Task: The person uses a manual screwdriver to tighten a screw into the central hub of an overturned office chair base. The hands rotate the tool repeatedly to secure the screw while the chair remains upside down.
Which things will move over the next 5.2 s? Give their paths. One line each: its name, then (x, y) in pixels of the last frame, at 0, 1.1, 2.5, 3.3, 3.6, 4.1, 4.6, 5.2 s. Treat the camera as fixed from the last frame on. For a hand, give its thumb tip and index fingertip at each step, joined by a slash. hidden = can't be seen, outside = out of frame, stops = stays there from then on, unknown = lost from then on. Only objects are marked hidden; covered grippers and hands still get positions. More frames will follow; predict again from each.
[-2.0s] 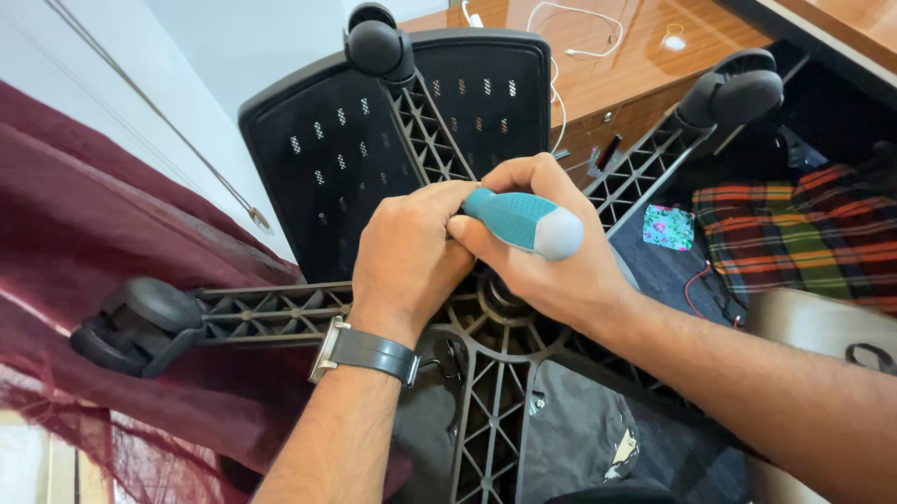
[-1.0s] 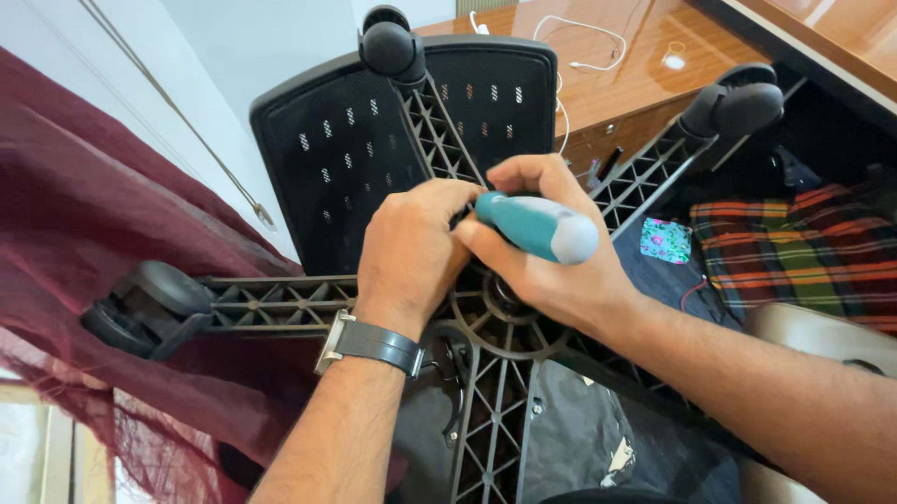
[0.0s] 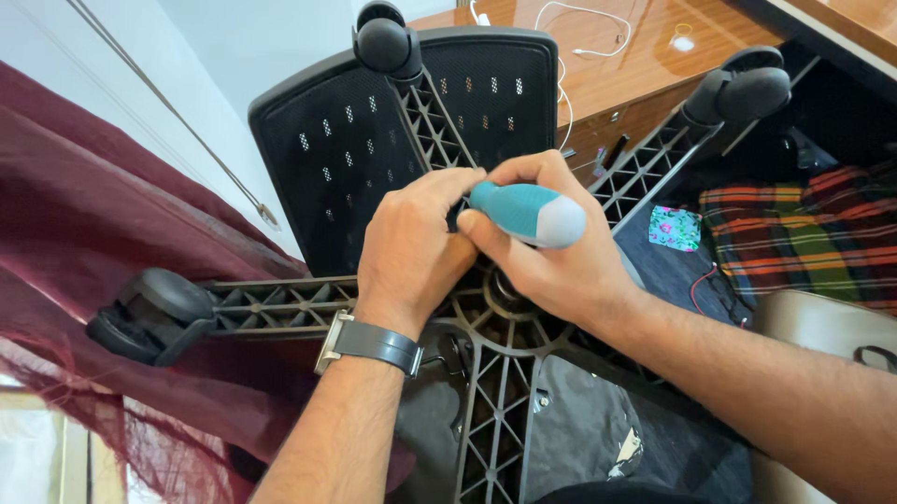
teal and grey screwdriver: (517, 211) (510, 206) (500, 199) (513, 205) (514, 204) (508, 211) (508, 205) (517, 213)
left hand: (483, 213)/(485, 171) (481, 209)/(484, 181) (480, 215)/(480, 185) (478, 210)/(488, 178) (472, 213)/(480, 182) (477, 211)/(484, 183) (471, 213)/(478, 185) (479, 214)/(477, 193)
right hand: (467, 225)/(493, 183) (464, 217)/(482, 180) (473, 226)/(481, 187) (466, 219)/(488, 182) (467, 216)/(475, 174) (474, 225)/(484, 183) (473, 220)/(480, 178) (476, 229)/(475, 190)

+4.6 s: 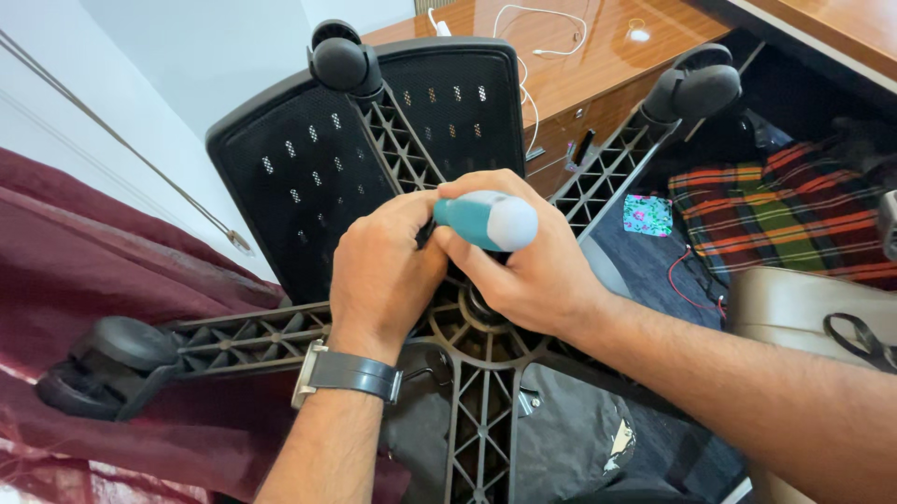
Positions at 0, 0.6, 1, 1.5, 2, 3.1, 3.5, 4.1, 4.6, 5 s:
teal and grey screwdriver: (478, 220) (486, 227) (485, 235) (478, 228) (476, 226) (481, 226) (477, 222) (483, 223) (492, 236) (487, 238)
left hand: (444, 229)/(449, 200) (452, 229)/(450, 208) (454, 232)/(455, 201) (456, 227)/(449, 203) (454, 227)/(454, 199) (449, 226)/(457, 191) (454, 224)/(455, 188) (449, 227)/(462, 185) (458, 227)/(461, 190) (459, 227)/(459, 191)
right hand: (445, 237)/(448, 194) (447, 246)/(443, 208) (439, 240)/(447, 200) (444, 249)/(449, 189) (436, 238)/(450, 199) (442, 240)/(455, 203) (444, 240)/(451, 195) (442, 237)/(459, 200) (440, 241)/(465, 203) (442, 241)/(457, 200)

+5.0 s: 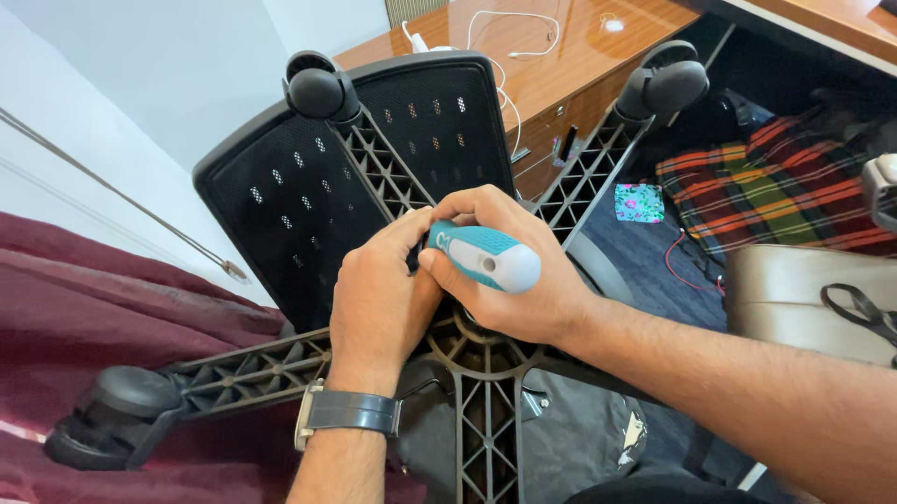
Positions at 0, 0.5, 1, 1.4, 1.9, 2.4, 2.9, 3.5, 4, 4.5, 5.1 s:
teal and grey screwdriver: (475, 253) (474, 251) (459, 246) (472, 247) (466, 244) (460, 242) (438, 232) (427, 216) (410, 218) (405, 210) (399, 214)
left hand: (447, 245)/(444, 208) (443, 241)/(443, 208) (432, 250)/(440, 207) (442, 247)/(444, 210) (436, 241)/(437, 213) (415, 256)/(418, 219) (386, 264)/(394, 232) (373, 258)/(373, 231) (373, 252)/(370, 241) (366, 253)/(354, 230) (360, 250)/(357, 228)
right hand: (431, 261)/(442, 218) (434, 260)/(437, 223) (433, 260)/(443, 218) (435, 262)/(453, 223) (430, 257)/(428, 220) (413, 270)/(416, 211) (387, 273)/(391, 225) (381, 262)/(381, 217) (385, 254)/(378, 217) (378, 259)/(368, 218) (361, 260)/(356, 218)

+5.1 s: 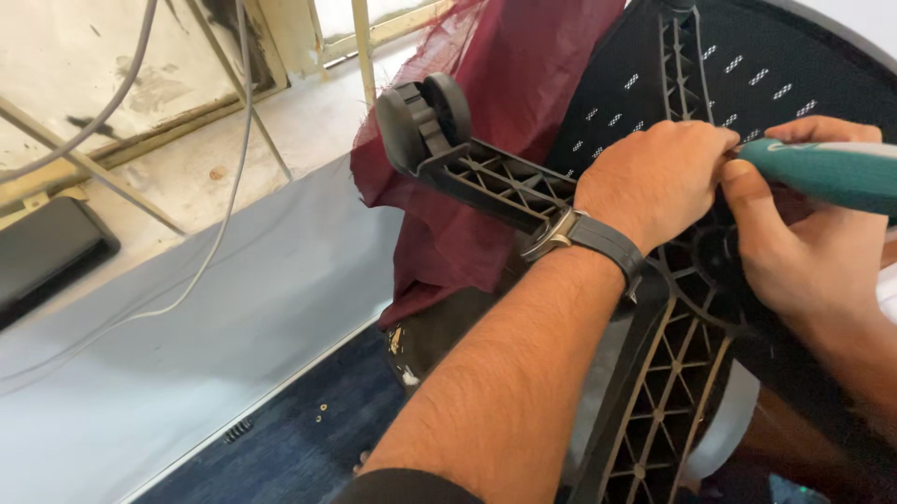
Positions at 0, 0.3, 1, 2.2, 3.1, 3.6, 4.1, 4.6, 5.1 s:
teal and grey screwdriver: (819, 171) (826, 172) (816, 174) (856, 204) (883, 230) (889, 222) (884, 209) (857, 235) (861, 225)
left hand: (722, 163)/(735, 151) (724, 161)/(737, 141) (714, 160)/(722, 144) (756, 181)/(762, 182) (772, 191)/(780, 196) (774, 194)/(792, 196) (778, 195)/(790, 192) (777, 196)/(800, 169) (778, 202)/(785, 195)
right hand: (728, 165)/(779, 136) (734, 167)/(782, 140) (732, 179)/(772, 146) (759, 186)/(802, 146) (774, 200)/(818, 180) (783, 205)/(809, 198) (786, 201)/(830, 176) (767, 205)/(826, 198) (772, 210)/(844, 174)

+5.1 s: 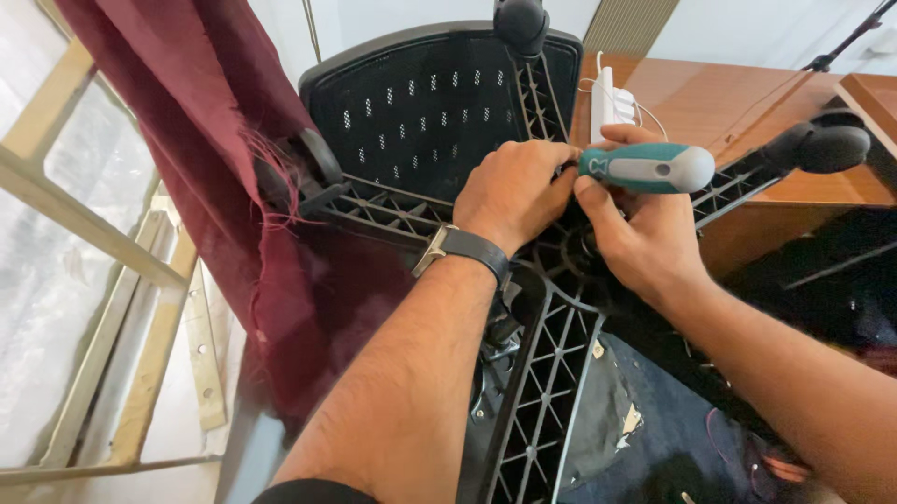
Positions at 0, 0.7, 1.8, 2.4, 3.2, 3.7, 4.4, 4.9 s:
teal and grey screwdriver: (634, 167) (635, 155) (589, 110) (600, 128) stops
left hand: (580, 171)/(580, 161) (579, 168)/(582, 162) (567, 147)/(561, 156) (563, 159)/(573, 145) (552, 170)/(564, 152) (558, 173)/(562, 155) (554, 169)/(562, 142) (548, 171)/(561, 147)
right hand: (583, 183)/(604, 138) (582, 177)/(593, 139) (581, 160)/(586, 124) (568, 157)/(578, 120) (564, 156)/(575, 128) stops

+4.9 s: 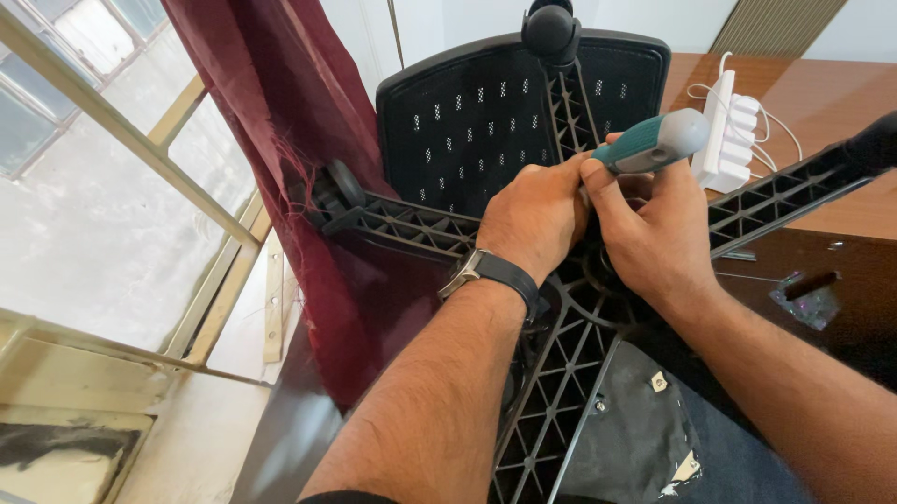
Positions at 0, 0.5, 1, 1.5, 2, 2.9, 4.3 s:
left hand: (580, 186)/(598, 161) (581, 182)/(598, 165) (577, 185)/(598, 160) (586, 186)/(593, 179) (587, 188)/(596, 171) (592, 182)/(598, 155) (588, 180)/(595, 161)

